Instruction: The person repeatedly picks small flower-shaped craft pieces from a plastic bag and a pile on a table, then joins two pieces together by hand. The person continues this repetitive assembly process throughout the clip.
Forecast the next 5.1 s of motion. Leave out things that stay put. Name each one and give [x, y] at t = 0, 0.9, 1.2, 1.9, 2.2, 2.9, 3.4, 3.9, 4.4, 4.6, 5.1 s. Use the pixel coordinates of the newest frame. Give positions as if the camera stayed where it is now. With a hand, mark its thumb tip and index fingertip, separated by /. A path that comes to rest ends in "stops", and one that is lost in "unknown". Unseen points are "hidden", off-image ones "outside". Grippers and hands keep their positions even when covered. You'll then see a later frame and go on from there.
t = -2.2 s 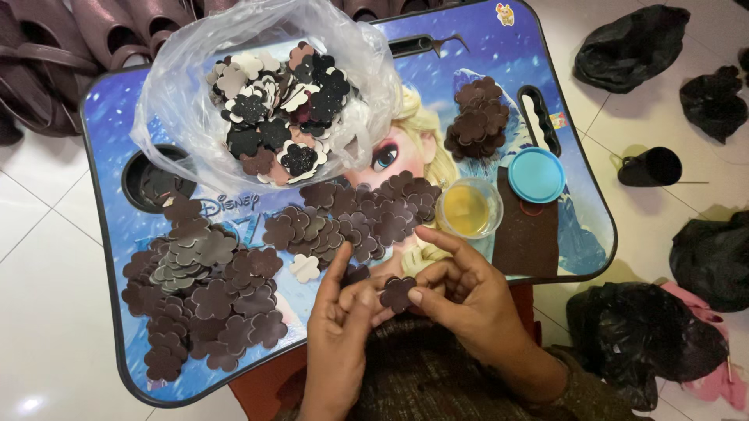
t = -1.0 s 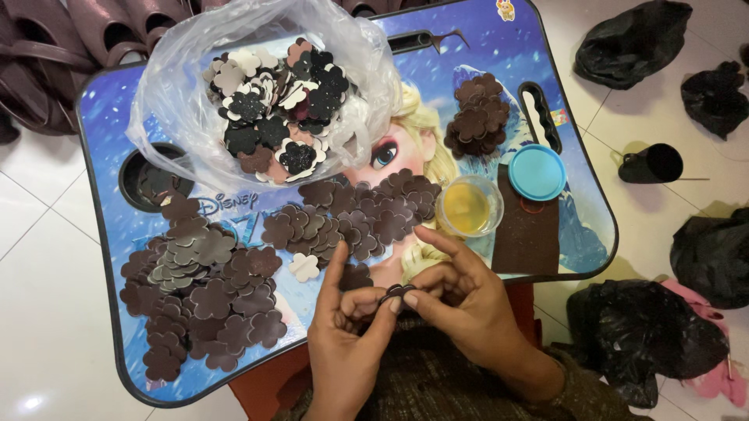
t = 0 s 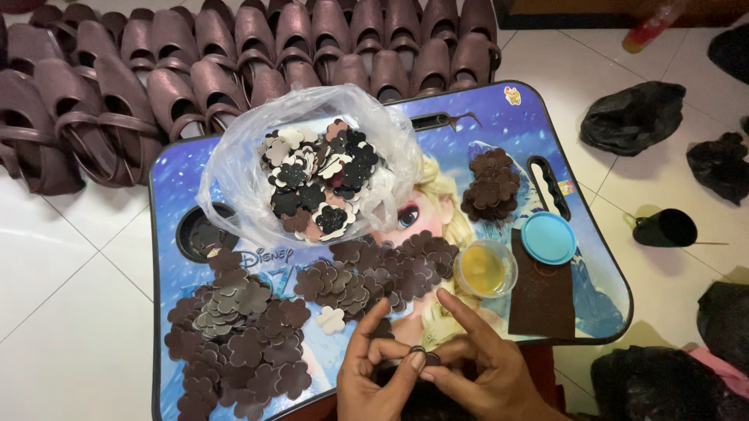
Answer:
left hand: [419, 357]/[383, 306] [280, 151]/[272, 133] [290, 161]/[268, 139] [293, 157]/[283, 134] [330, 191]/[326, 170] [316, 213]/[312, 187] [300, 195]/[294, 176] [300, 205]/[283, 162] [302, 186]/[296, 166] [342, 220]/[341, 193] [315, 184]/[319, 158]
right hand: [431, 377]/[445, 291] [527, 211]/[573, 147] [531, 226]/[579, 168] [547, 252]/[590, 200] [553, 259]/[597, 211] [537, 271]/[574, 223] [525, 278]/[558, 228] [525, 276]/[558, 227] [525, 279]/[556, 231] [526, 280]/[559, 232] [518, 276]/[560, 232]

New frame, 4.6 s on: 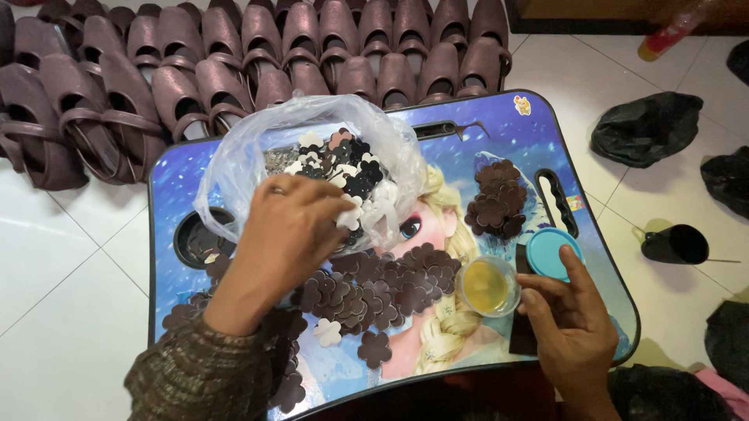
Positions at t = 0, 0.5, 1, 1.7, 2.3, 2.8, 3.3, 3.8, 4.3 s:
left hand: [344, 229]/[344, 202] [317, 192]/[323, 165] [312, 155]/[304, 136] [305, 223]/[300, 192] [295, 202]/[286, 191] [286, 218]/[272, 203] [264, 227]/[258, 210] [280, 255]/[282, 196] [312, 234]/[324, 201]
right hand: [531, 296]/[567, 248] [523, 292]/[568, 249] [523, 294]/[570, 251] [530, 295]/[579, 255] [533, 294]/[583, 253] [536, 294]/[583, 255] [536, 290]/[577, 253] [536, 289]/[575, 251] [532, 290]/[569, 252]

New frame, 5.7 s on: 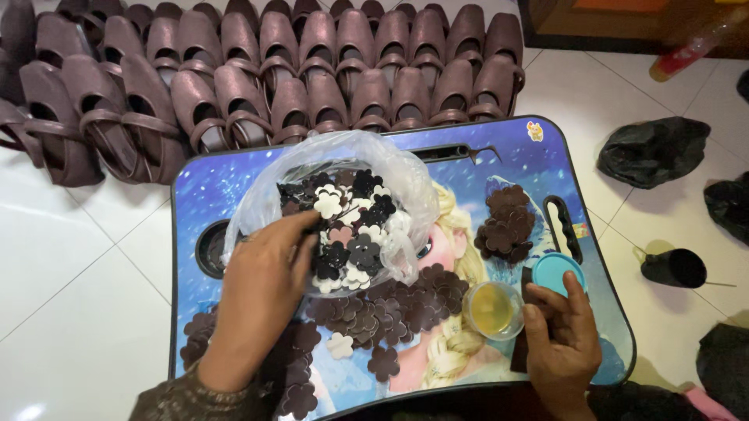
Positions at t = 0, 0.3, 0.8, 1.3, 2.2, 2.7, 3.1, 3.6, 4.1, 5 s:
brown flower piece with white back: hidden hidden hidden hidden hidden [379, 331] [400, 337] [419, 348] [421, 356] [440, 373]
left hand: [315, 238]/[311, 214] [345, 263]/[330, 222] [321, 234]/[311, 209] [301, 223]/[296, 199] [291, 239]/[291, 222] [381, 332]/[380, 299] [387, 346]/[393, 308] [404, 357]/[394, 312] [402, 360]/[385, 307] [421, 364]/[416, 315]
right hand: [531, 312]/[570, 276] [533, 312]/[572, 276] [531, 311]/[571, 275] [531, 312]/[565, 277] [459, 352]/[482, 309] [474, 378]/[496, 341] [494, 398]/[498, 365] [453, 374]/[435, 354] [447, 373]/[431, 349] [459, 373]/[468, 351]

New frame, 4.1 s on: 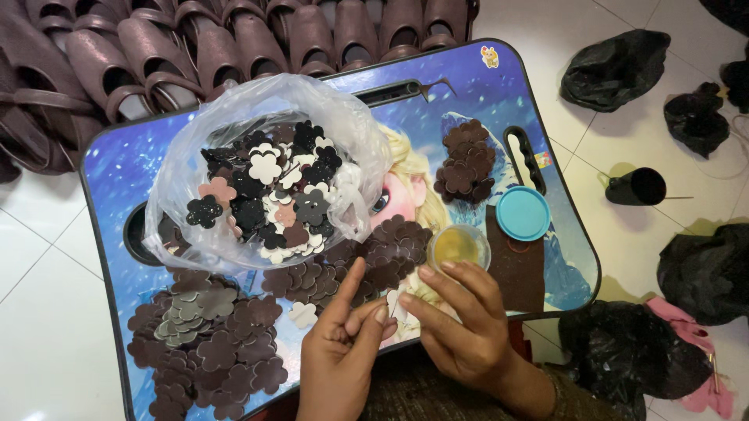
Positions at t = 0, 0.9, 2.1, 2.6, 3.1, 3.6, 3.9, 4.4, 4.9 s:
brown flower piece with white back: [398, 306] [418, 319] [437, 303] [430, 300] [400, 309] [401, 323] [400, 322] [392, 312] [394, 305]
brown flower piece: hidden hidden hidden [382, 284] [397, 310] [398, 324] [397, 324] [392, 313] [394, 306]
left hand: [380, 313]/[357, 265] [400, 314]/[391, 268] [386, 285]/[373, 257] [376, 285]/[368, 278] [359, 296]/[369, 264] [366, 300]/[374, 268] [365, 302]/[371, 268] [385, 316]/[356, 261] [391, 314]/[356, 260]
right hand: [424, 319]/[404, 299] [436, 317]/[441, 295] [458, 309]/[474, 269] [450, 303]/[464, 249] [427, 308]/[421, 231] [419, 316]/[407, 236] [417, 318]/[409, 237] [431, 300]/[430, 225] [408, 315]/[413, 243]

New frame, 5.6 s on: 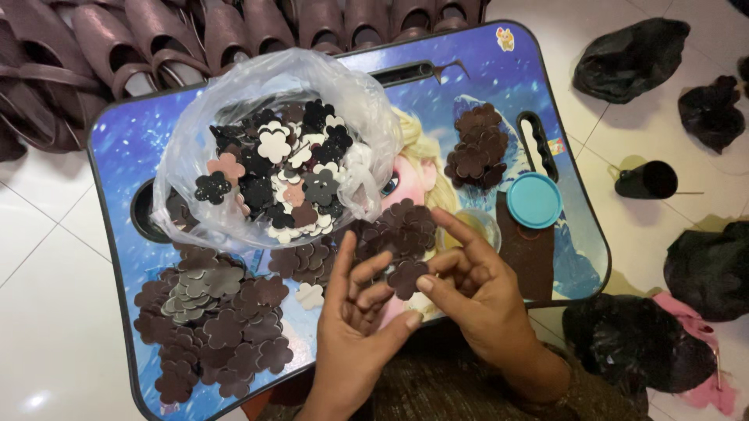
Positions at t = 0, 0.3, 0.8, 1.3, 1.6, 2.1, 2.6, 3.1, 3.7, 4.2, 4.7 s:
left hand: [409, 316]/[348, 236] [401, 292]/[350, 236] [396, 292]/[346, 237] [395, 291]/[346, 236] [393, 291]/[348, 239] [392, 290]/[344, 236] [393, 295]/[351, 242] [390, 308]/[333, 250] [317, 278]/[293, 246] [306, 180]/[298, 155] [318, 140]/[305, 95]
right hand: [424, 285]/[436, 215] [423, 284]/[439, 213] [416, 289]/[428, 216] [414, 289]/[427, 219] [413, 289]/[427, 218] [410, 287]/[424, 218] [413, 293]/[431, 217] [421, 286]/[437, 213] [459, 160]/[472, 87] [453, 213]/[469, 128] [417, 197]/[416, 103]

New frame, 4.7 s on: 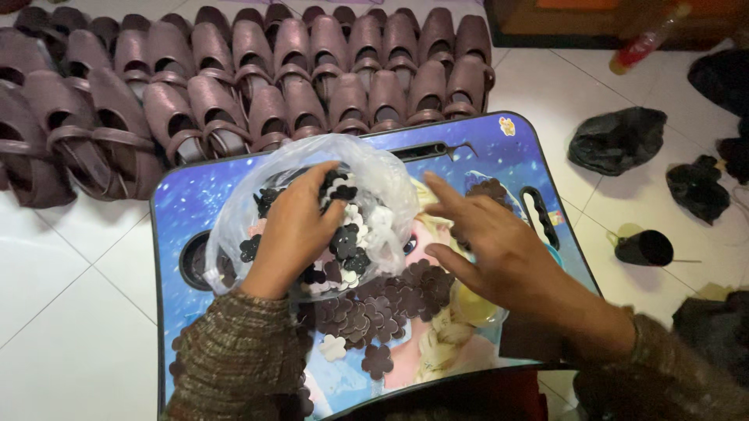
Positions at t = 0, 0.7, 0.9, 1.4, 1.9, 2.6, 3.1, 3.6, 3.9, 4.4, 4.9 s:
small knotted plastic bag: [382, 239] [391, 198] [395, 194] [325, 185] [345, 191] [345, 197] [349, 219] [452, 139] [502, 148] [500, 155] [500, 155]
left hand: [342, 201]/[334, 163] [356, 223]/[352, 175] [370, 213]/[345, 174] [326, 185]/[346, 193] [342, 210]/[353, 205] [329, 212]/[346, 194] [352, 235]/[368, 234] [335, 220]/[334, 194] [356, 206]/[357, 199] [357, 232]/[357, 203] [329, 204]/[333, 164]
right hand: [431, 256]/[433, 176] [420, 183]/[415, 94] [414, 172]/[420, 84] [382, 191]/[403, 99] [384, 202]/[394, 114] [401, 239]/[408, 149] [395, 237]/[431, 128] [486, 151]/[534, 77] [531, 151]/[574, 96] [539, 173]/[597, 104] [553, 243]/[623, 179]

